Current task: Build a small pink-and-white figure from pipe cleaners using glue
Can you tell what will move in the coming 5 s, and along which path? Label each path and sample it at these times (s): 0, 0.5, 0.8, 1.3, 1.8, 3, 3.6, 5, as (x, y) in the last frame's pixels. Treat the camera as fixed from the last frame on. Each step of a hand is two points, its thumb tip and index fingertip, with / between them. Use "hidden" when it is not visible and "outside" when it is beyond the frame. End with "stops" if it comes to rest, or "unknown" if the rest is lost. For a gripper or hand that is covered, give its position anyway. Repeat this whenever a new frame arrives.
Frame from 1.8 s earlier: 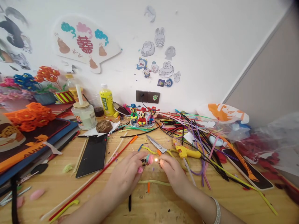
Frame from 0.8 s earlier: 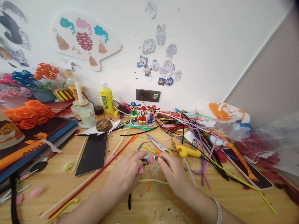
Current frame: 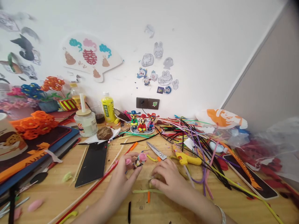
small pink-and-white pipe cleaner figure: (139, 161) (138, 158) (140, 161) (142, 164) (142, 165) (141, 164) (148, 174) (149, 179)
small pink pipe cleaner coil: (128, 162) (124, 158) (129, 166) (132, 170) (132, 171) (130, 170) (146, 181) (156, 172)
yellow hot glue gun: (183, 157) (180, 154) (187, 145) (177, 157) (177, 157) (175, 155) (180, 159) (180, 159)
left hand: (139, 166)/(136, 161) (137, 163)/(132, 160) (138, 168)/(135, 166) (139, 172)/(136, 172) (139, 173)/(136, 173) (138, 171)/(134, 172) (145, 182)/(149, 181) (146, 187)/(146, 182)
right hand: (154, 176)/(155, 176) (188, 159)/(181, 148) (183, 149)/(181, 142) (176, 158)/(174, 153) (177, 159)/(174, 154) (175, 158)/(176, 151) (154, 185)/(148, 183) (161, 170)/(161, 174)

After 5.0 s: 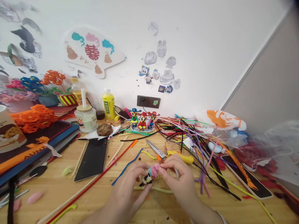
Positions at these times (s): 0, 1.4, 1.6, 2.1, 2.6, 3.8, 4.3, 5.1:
small pink-and-white pipe cleaner figure: (149, 175) (149, 175) (149, 175) (148, 174) (147, 167) (153, 174) (150, 167) (150, 168)
small pink pipe cleaner coil: (156, 169) (158, 170) (158, 170) (157, 169) (150, 160) (155, 167) (151, 159) (150, 163)
left hand: (145, 183)/(146, 178) (145, 183)/(147, 179) (145, 184)/(147, 179) (145, 180)/(144, 176) (153, 177)/(143, 168) (158, 184)/(153, 177) (151, 172)/(149, 167) (150, 172)/(150, 165)
right hand: (161, 167)/(161, 171) (162, 170)/(159, 168) (162, 171)/(158, 170) (161, 167)/(158, 168) (150, 170)/(146, 168) (156, 164)/(157, 169) (158, 165)/(153, 164) (152, 172)/(150, 165)

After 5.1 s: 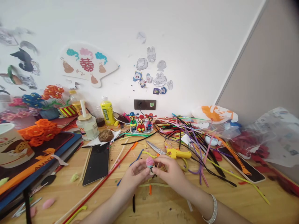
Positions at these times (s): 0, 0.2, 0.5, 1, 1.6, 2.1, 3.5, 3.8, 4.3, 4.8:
small pink pipe cleaner coil: (150, 161) (150, 163) (152, 164) (154, 163) (152, 161) (151, 163) (155, 154) (151, 160) (151, 160) (146, 157)
left hand: (150, 169)/(150, 163) (152, 170)/(149, 168) (152, 170)/(150, 169) (153, 171)/(150, 169) (153, 173)/(145, 170) (152, 174)/(146, 174) (135, 160)/(137, 157) (147, 173)/(145, 179) (153, 170)/(157, 168) (149, 166)/(152, 162)
right hand: (152, 169)/(150, 163) (152, 171)/(151, 163) (154, 170)/(152, 164) (154, 170)/(151, 164) (153, 167)/(148, 162) (152, 170)/(146, 167) (155, 160)/(151, 158) (152, 166)/(149, 163) (152, 166)/(152, 162) (153, 171)/(151, 164)

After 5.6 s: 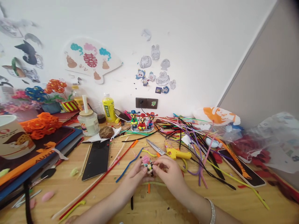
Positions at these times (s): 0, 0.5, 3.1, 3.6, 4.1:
small pink-and-white pipe cleaner figure: (148, 165) (148, 167) (137, 161) (141, 158) (141, 155)
small pink pipe cleaner coil: (146, 159) (146, 162) (137, 155) stops
left hand: (149, 167)/(151, 161) (152, 169)/(153, 163) (137, 152)/(139, 154) (138, 153)/(138, 154) (143, 157)/(142, 153)

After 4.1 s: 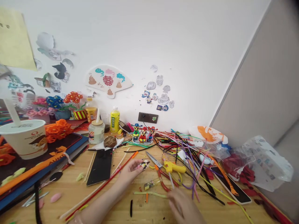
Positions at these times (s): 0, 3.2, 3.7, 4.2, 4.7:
small pink-and-white pipe cleaner figure: (143, 164) (154, 144) (153, 149) (162, 162) (162, 162)
small pink pipe cleaner coil: (139, 165) (150, 139) (151, 144) (160, 155) (161, 156)
scissors with red and yellow handles: (159, 166) hidden (162, 174) (166, 177) (165, 178)
left hand: (145, 166)/(144, 163) (155, 142)/(153, 140) (155, 146)/(154, 145) (164, 156)/(162, 157) (166, 157)/(163, 158)

